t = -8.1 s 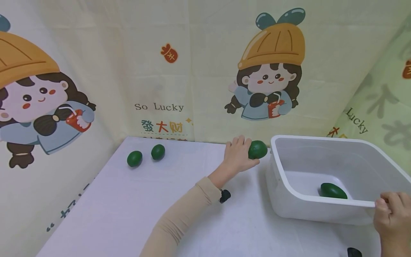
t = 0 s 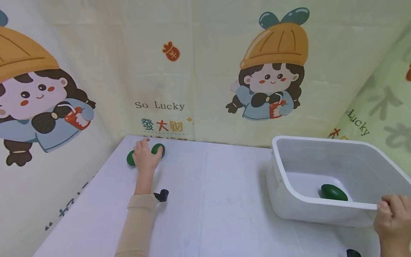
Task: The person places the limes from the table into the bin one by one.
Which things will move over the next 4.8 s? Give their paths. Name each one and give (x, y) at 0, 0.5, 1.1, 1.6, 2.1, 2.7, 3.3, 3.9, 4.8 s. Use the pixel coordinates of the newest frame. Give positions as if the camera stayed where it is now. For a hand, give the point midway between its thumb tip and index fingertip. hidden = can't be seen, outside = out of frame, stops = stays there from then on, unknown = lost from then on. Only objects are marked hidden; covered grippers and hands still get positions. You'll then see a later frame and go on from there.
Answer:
left hand: (153, 144) (138, 145) (128, 153) (127, 157) (128, 161) (129, 160) (130, 163) (131, 163) (130, 158)

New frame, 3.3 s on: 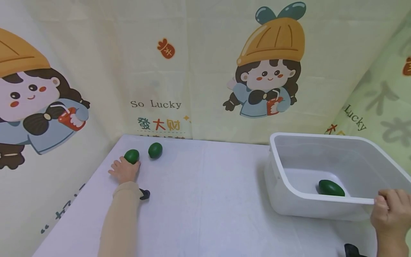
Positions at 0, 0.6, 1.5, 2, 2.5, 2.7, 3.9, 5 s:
green lime: (132, 156) (132, 157) (132, 154) (136, 151) (141, 148) (145, 147) (172, 137) (207, 131)
left hand: (127, 163) (128, 163) (127, 158) (132, 155) (137, 153) (141, 151) (168, 141) (203, 134)

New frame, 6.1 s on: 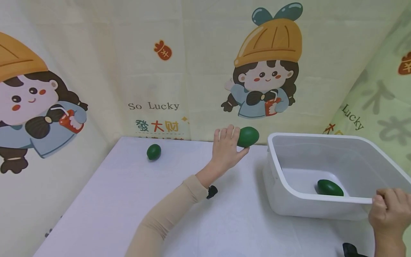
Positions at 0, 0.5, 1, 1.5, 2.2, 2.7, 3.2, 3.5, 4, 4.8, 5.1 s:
green lime: (247, 137) (266, 142) (283, 150) (295, 158) (306, 162) (310, 166) (297, 177) (290, 183) stops
left hand: (244, 140) (263, 145) (279, 153) (291, 161) (302, 167) (306, 171) (307, 169) (304, 166) (291, 159) (260, 151) (246, 149)

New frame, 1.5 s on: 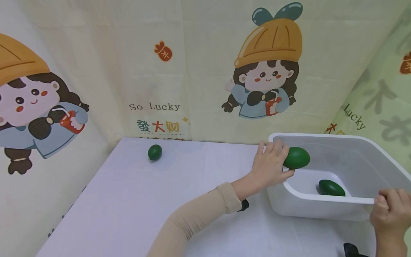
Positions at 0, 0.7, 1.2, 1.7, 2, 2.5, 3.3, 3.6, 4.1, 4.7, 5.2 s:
green lime: (296, 158) (307, 163) (311, 166) (298, 177) (291, 183) stops
left hand: (292, 161) (303, 167) (307, 171) (308, 170) (305, 167) (292, 160) (260, 151) (247, 150) (225, 144) (203, 141) (187, 141)

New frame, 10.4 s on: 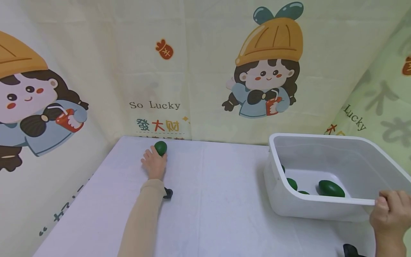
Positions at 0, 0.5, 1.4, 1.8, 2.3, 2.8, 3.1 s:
green lime: (161, 148) (170, 145) (192, 137) (203, 135) (217, 132) (231, 130) (241, 130)
left hand: (157, 152) (167, 148) (189, 140) (199, 137) (214, 135) (229, 133) (238, 132)

